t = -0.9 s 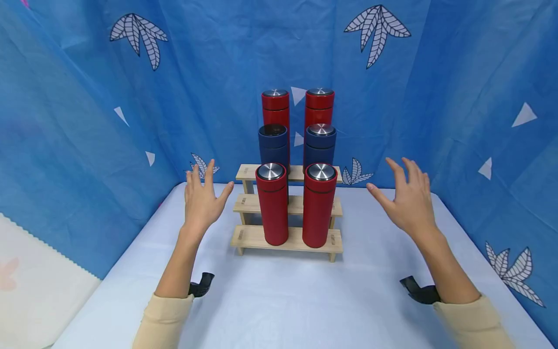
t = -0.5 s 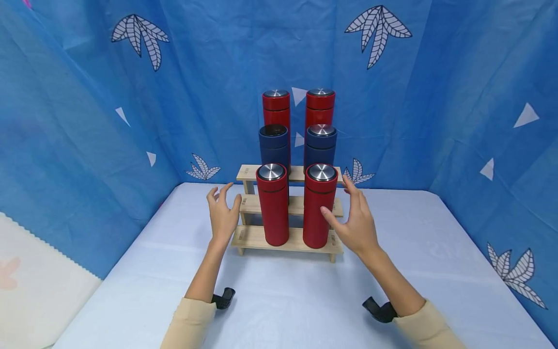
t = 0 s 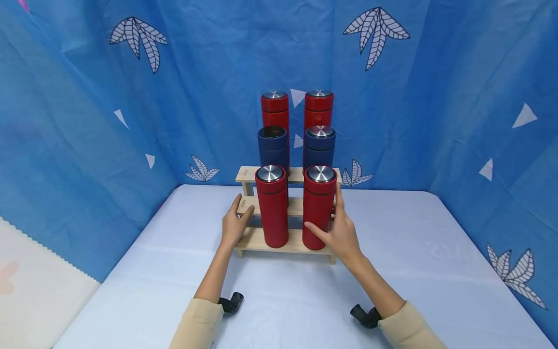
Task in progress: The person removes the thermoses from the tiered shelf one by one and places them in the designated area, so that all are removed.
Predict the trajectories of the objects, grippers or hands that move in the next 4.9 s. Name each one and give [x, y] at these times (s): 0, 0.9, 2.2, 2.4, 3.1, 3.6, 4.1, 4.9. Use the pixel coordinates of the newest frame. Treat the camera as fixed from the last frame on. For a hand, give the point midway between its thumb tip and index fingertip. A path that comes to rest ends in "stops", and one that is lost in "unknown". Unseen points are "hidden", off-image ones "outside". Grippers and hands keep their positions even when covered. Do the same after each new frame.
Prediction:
red thermos with silver top: [317, 208] [375, 183] [362, 188] stops
red thermos with silver top: [273, 207] [273, 207] [273, 207] [273, 207] [273, 207] [280, 213] [329, 189] [403, 185]
right hand: [322, 207] [381, 183] [371, 189] [367, 191] [278, 210] [284, 218] [333, 198] [409, 189]

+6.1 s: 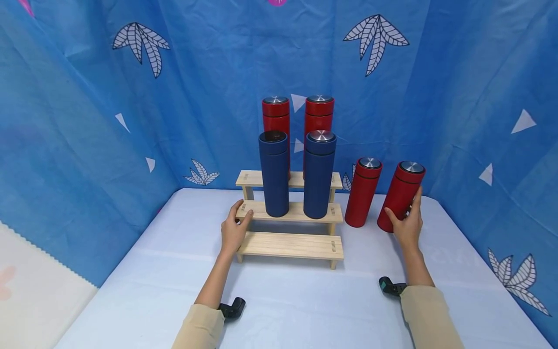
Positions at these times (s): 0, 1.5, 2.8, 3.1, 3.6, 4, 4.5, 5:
blue thermos with silver top: [318, 175] [320, 182] [415, 217] stops
right hand: [406, 199] [326, 181] [424, 216] [422, 218] [421, 217] [426, 211] [395, 200] [299, 187]

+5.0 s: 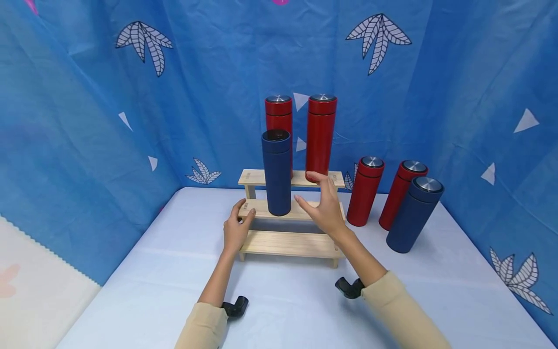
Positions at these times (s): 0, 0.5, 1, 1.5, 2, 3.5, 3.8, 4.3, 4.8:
blue thermos with black top: [278, 173] [277, 172] [281, 178] [318, 188] [371, 191] [367, 210] [369, 205] stops
right hand: [302, 186] [280, 183] [282, 191] [321, 202] [368, 207] [376, 212] [366, 192] [328, 153] [324, 148]

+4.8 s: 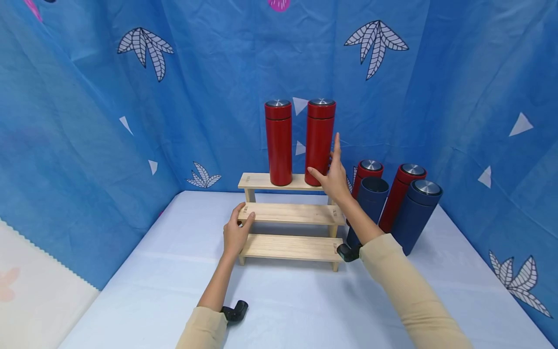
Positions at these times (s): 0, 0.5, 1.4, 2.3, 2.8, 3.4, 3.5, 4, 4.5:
red thermos with silver top: [319, 142] [321, 144] [373, 191] [430, 240] stops
right hand: [323, 151] [323, 154] [373, 212] [434, 253] [432, 257] [453, 247] [453, 245] [363, 203] [304, 146]

